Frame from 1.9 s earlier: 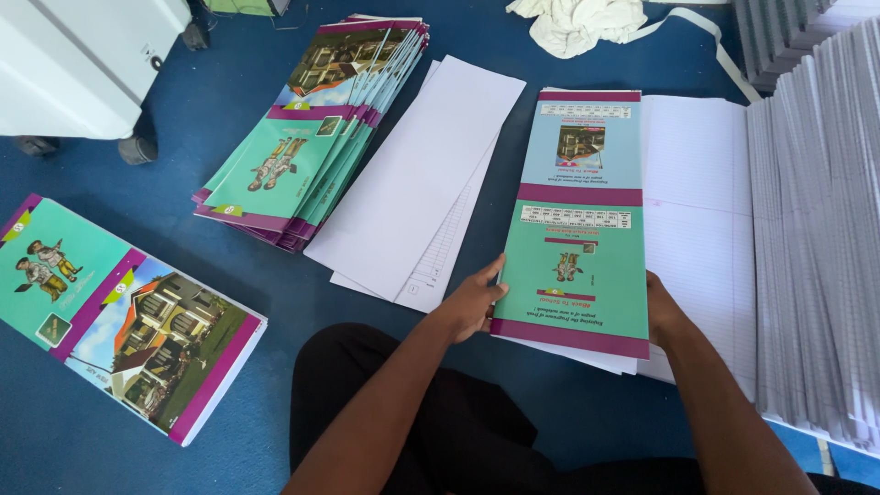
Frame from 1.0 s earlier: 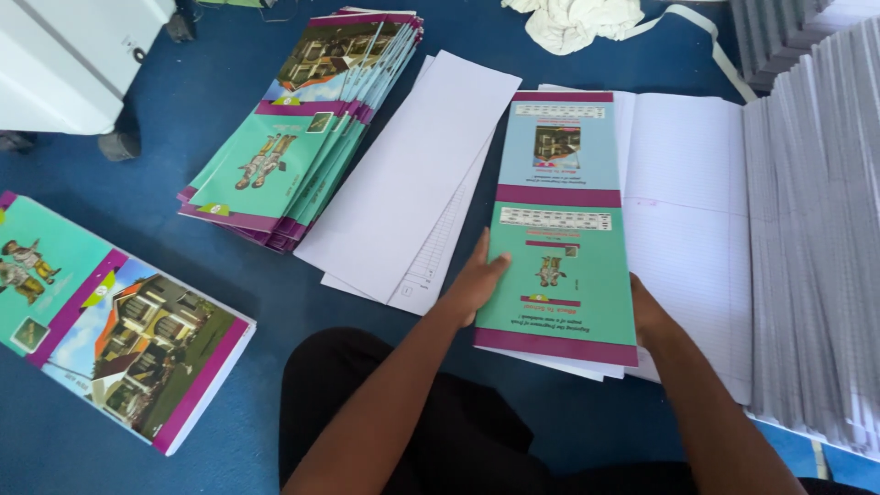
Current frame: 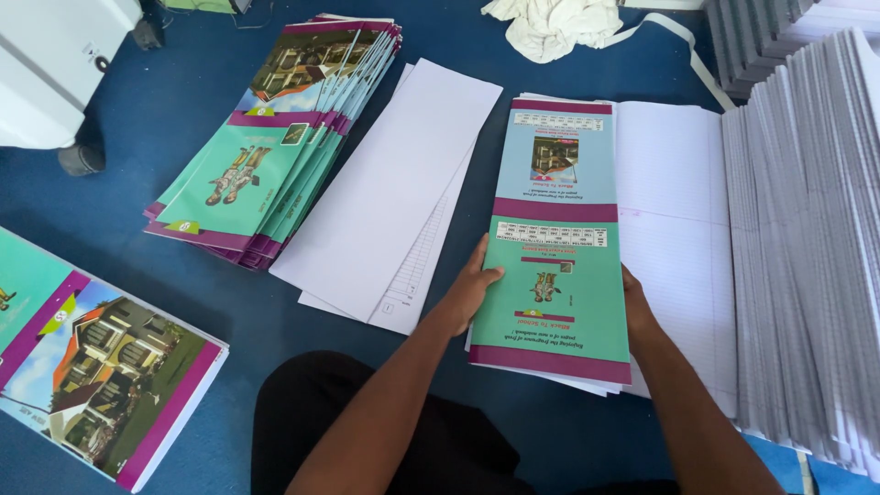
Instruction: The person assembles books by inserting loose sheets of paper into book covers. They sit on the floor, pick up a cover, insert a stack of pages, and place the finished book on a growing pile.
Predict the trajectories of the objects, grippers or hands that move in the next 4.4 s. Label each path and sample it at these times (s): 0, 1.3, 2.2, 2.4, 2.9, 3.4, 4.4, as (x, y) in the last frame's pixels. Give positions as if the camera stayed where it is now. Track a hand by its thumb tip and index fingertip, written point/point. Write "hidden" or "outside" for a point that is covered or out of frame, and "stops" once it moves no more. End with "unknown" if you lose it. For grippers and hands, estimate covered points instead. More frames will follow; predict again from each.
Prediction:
teal and purple notebook with pages: (554, 228) (569, 235) (588, 196) (575, 204) (593, 216) (578, 194) (580, 235)
left hand: (501, 269)/(486, 237) (511, 278)/(513, 270) (456, 223)/(438, 177) (492, 194)/(488, 116) (509, 189)/(508, 166) (509, 190)/(514, 183) (556, 303)/(547, 274)
right hand: (592, 279)/(597, 261) (617, 258)/(621, 234) (642, 204)/(629, 161) (642, 209)/(627, 171) (651, 218)/(640, 189) (671, 163)/(695, 156) (588, 244)/(591, 233)

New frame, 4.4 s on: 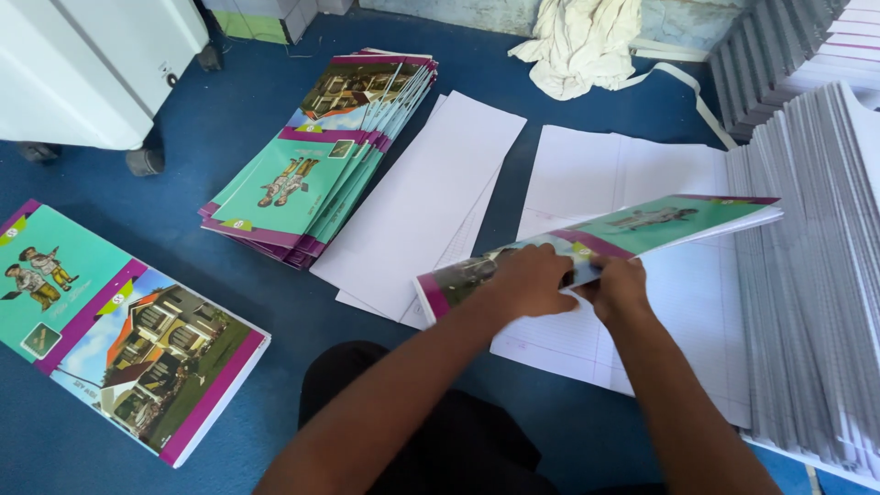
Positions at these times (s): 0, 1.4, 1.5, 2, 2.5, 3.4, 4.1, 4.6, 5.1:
teal and purple notebook with pages: (591, 247) (576, 255) (575, 259) (574, 261) (568, 232) (290, 182) (44, 296) (15, 340) (43, 344)
left hand: (569, 305)/(561, 280) (520, 288)/(517, 282) (521, 291)/(517, 284) (524, 291)/(521, 280) (511, 269)/(503, 246) (276, 253)/(268, 228) (88, 376)/(73, 360) (68, 408)/(52, 398) (95, 411)/(81, 412)
right hand: (598, 256)/(601, 248) (613, 268)/(612, 279) (609, 278)/(611, 290) (609, 331)/(603, 331) (609, 309)/(620, 285) (394, 240)/(392, 207) (203, 301)/(191, 268) (183, 328)/(177, 303) (206, 339)/(197, 313)

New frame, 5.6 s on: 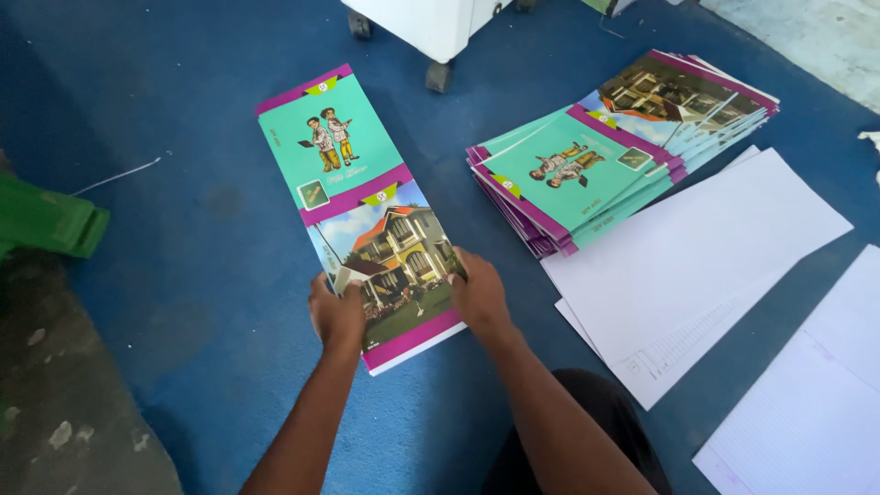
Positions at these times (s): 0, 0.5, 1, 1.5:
teal and purple notebook with pages: (363, 212) (363, 212) (371, 219) (391, 227)
left hand: (355, 284)/(326, 275) (354, 283)/(322, 275) (356, 289)/(325, 282) (452, 262)/(439, 235)
right hand: (453, 275)/(456, 246) (447, 276)/(453, 244) (459, 266)/(464, 244) (597, 265)/(600, 242)

